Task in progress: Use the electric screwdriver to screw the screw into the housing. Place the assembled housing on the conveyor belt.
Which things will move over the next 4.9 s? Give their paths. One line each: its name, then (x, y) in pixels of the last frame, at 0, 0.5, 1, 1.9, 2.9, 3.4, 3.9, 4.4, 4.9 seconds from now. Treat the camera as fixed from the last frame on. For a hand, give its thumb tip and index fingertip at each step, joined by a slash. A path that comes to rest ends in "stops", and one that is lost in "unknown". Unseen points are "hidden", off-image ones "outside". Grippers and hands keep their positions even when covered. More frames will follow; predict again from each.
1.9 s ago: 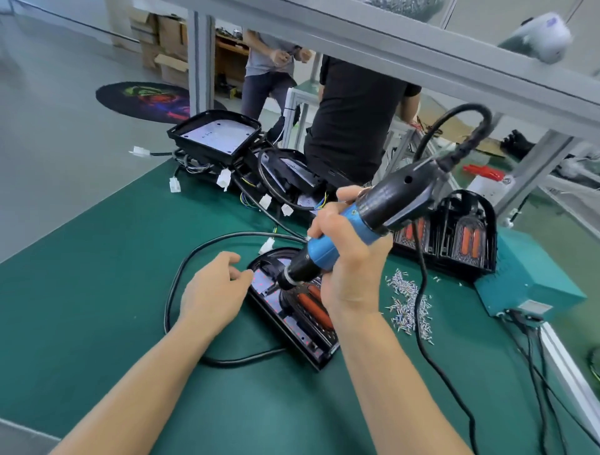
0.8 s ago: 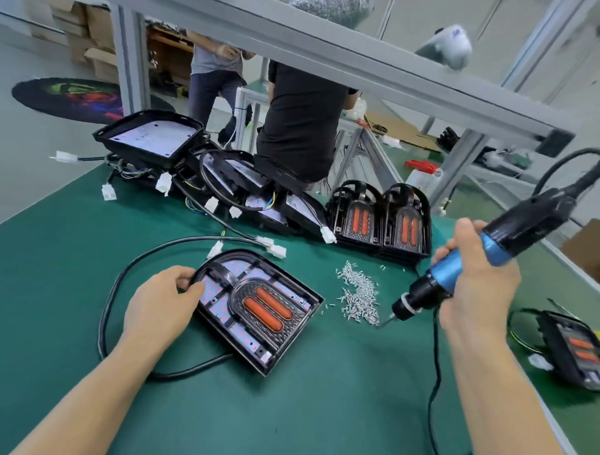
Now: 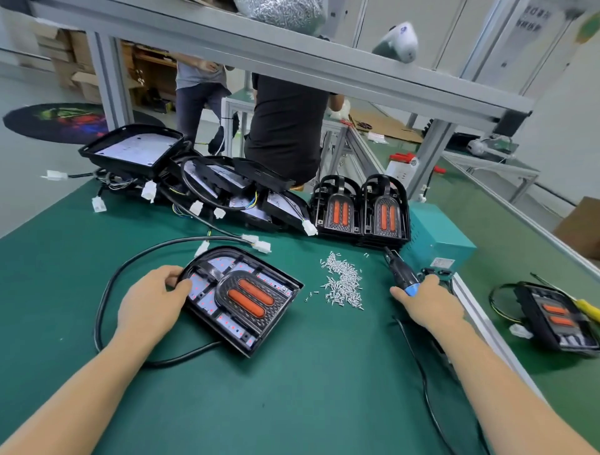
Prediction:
assembled black lamp housing with orange strips: (240, 298) (242, 299) (240, 299) (231, 295) (547, 274) outside outside outside outside
left hand: (186, 281)/(186, 273) (140, 279)/(136, 260) (127, 270)/(133, 270) (207, 220)/(218, 206) (480, 261)/(476, 242) (590, 356)/(580, 339) (595, 401)/outside (539, 384)/(558, 349) (511, 355)/(534, 330)
right hand: (392, 285)/(427, 288) (390, 284)/(423, 286) (252, 271)/(267, 268) (248, 284)/(256, 264) (566, 282)/(585, 272) outside outside (587, 387)/(597, 360) (589, 369)/(593, 346)

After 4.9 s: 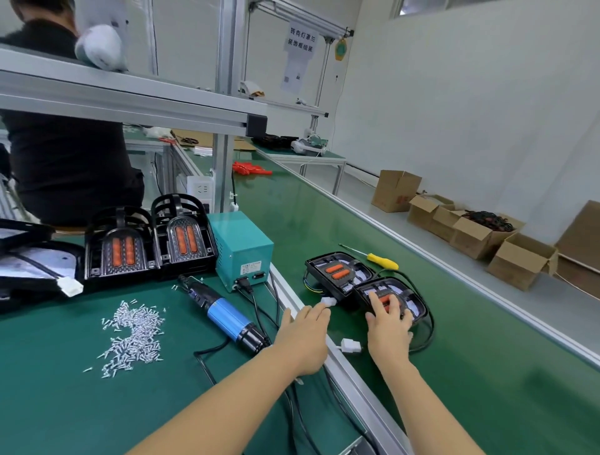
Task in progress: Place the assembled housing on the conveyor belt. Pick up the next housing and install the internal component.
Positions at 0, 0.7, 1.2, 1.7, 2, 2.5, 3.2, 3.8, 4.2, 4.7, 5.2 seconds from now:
assembled black lamp housing with orange strips: (392, 302) (360, 307) stops
black lamp housing with white LED board: outside outside outside outside (0, 236) outside outside outside outside outside outside
left hand: (313, 333)/(327, 301) (132, 351)/(147, 307) (3, 392)/(19, 338) outside outside outside outside outside outside outside outside
right hand: (371, 313)/(371, 293) (192, 308)/(200, 274) (57, 362)/(69, 321) outside outside outside/(17, 260) outside outside (9, 427)/(12, 427) (165, 302)/(152, 299) (37, 349)/(36, 344)

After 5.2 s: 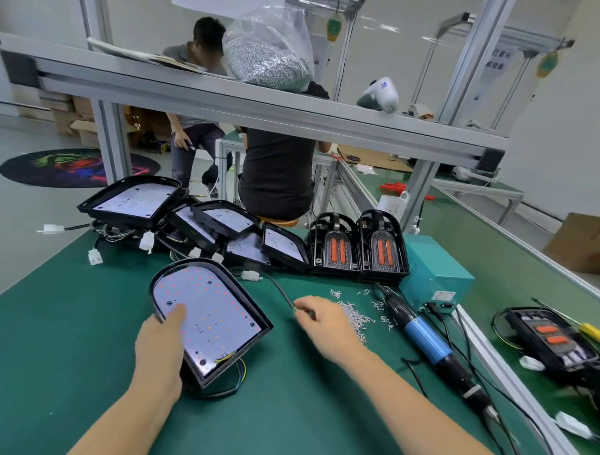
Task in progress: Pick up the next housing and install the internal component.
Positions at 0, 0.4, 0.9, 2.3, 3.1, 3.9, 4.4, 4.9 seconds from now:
black lamp housing with white LED board: (210, 318) (217, 316) (210, 320) (214, 324) (218, 321) (220, 324) (228, 327) (226, 332)
black insert with two orange strips: (336, 245) (336, 245) (336, 245) (334, 245) (296, 244) (223, 324) (233, 326) (229, 329)
left hand: (182, 306)/(186, 312) (204, 332)/(160, 307) (200, 329)/(159, 299) (154, 291)/(160, 300) (161, 290)/(169, 293) (172, 291)/(183, 285) (183, 296)/(193, 294) (171, 311)/(173, 295)
right hand: (296, 308)/(291, 303) (279, 312)/(279, 308) (345, 298)/(373, 299) (346, 266)/(343, 271) (322, 269)/(321, 274) (259, 322)/(267, 354) (269, 315)/(262, 320) (322, 310)/(315, 309)

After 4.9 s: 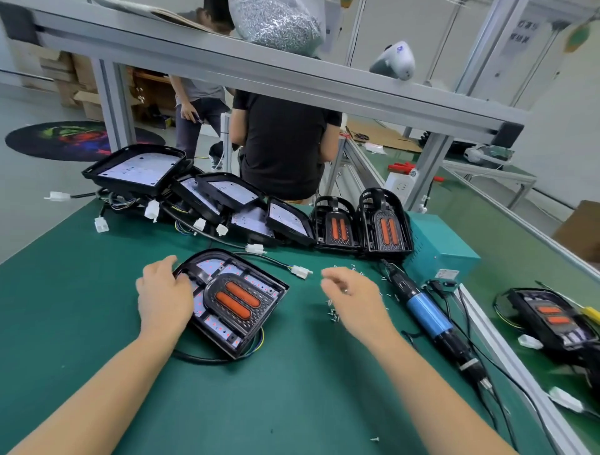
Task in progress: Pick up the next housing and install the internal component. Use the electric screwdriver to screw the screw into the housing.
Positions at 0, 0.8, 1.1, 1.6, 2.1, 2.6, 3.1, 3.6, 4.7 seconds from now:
blue and black electric screwdriver: (428, 315) (431, 318) (428, 312) (426, 312) (415, 296) (412, 242) (413, 226) (406, 227) (395, 236)
black lamp housing with white LED board: (230, 300) (215, 299) stops
small silver screw: (374, 439) (374, 438) (361, 414) (340, 375) (319, 337) (297, 308) (290, 297) (288, 298) (281, 297)
left hand: (176, 277)/(178, 263) (377, 433)/(379, 428) (394, 435)/(394, 433) outside (319, 345)/(328, 338) (294, 309)/(302, 304) (286, 305)/(293, 304) (284, 303)/(293, 303) (276, 301)/(284, 299)
right hand: (324, 282)/(318, 281) (423, 324)/(440, 315) (411, 313)/(431, 303) (412, 322)/(427, 311) (401, 308)/(408, 296) (387, 217)/(400, 210) (394, 195)/(407, 180) (388, 197)/(401, 180) (381, 211)/(396, 185)

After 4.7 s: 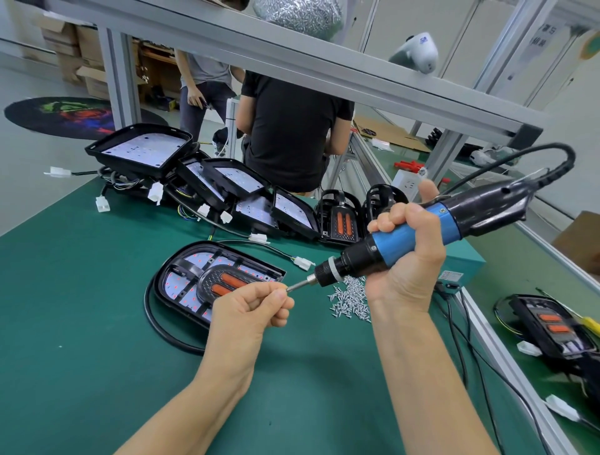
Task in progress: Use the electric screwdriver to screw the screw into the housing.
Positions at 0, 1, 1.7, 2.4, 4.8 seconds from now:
blue and black electric screwdriver: (415, 235) (413, 240) (390, 232) (393, 236) (337, 209)
black lamp housing with white LED board: (217, 284) (225, 293) (239, 306) (250, 295) (271, 301)
black insert with two orange strips: (224, 283) (229, 289) (246, 304) (263, 289) (274, 297)
small silver screw: (287, 289) (281, 272) (284, 277) (291, 281) (255, 261)
left hand: (281, 294)/(289, 292) (204, 250)/(189, 231) (202, 257)/(176, 259) (204, 256)/(184, 257) (239, 272)/(233, 267)
right hand: (398, 208)/(414, 182) (390, 210)/(421, 195) (365, 207)/(396, 185) (370, 213)/(400, 190) (315, 191)/(338, 175)

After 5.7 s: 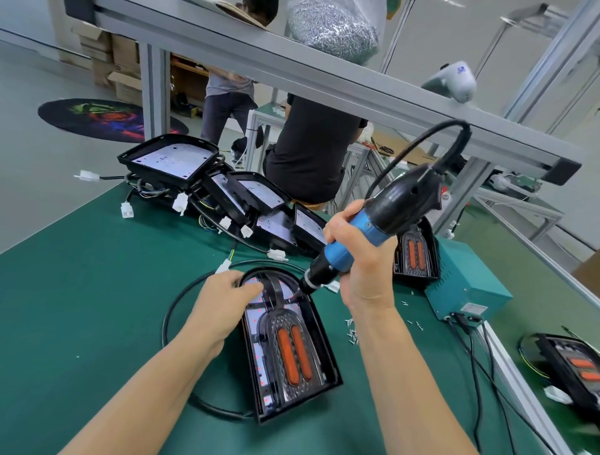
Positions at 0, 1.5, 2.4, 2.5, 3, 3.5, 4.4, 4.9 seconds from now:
blue and black electric screwdriver: (355, 242) (515, 311) (511, 315) (517, 318) (494, 280) (464, 274) (390, 269) (392, 268)
black lamp housing with white LED board: (285, 341) (270, 319) (270, 319) (270, 319) (270, 319) (270, 319) (266, 317) (265, 321)
black insert with two orange strips: (290, 344) (299, 319) (299, 319) (299, 319) (299, 319) (299, 319) (293, 317) (290, 320)
small silver screw: hidden hidden hidden (361, 294) (317, 308) (310, 307) (316, 311) (318, 314)
left hand: (258, 285)/(256, 290) (352, 296)/(361, 301) (363, 289)/(369, 296) (364, 287)/(368, 286) (307, 314)/(315, 306) (304, 314)/(313, 307) (295, 291)/(304, 293) (287, 315)/(294, 323)
right hand: (325, 223)/(342, 221) (496, 273)/(514, 276) (489, 277)/(515, 281) (501, 282)/(516, 280) (483, 243)/(496, 243) (452, 236)/(465, 235) (371, 243)/(388, 238) (370, 245)/(387, 234)

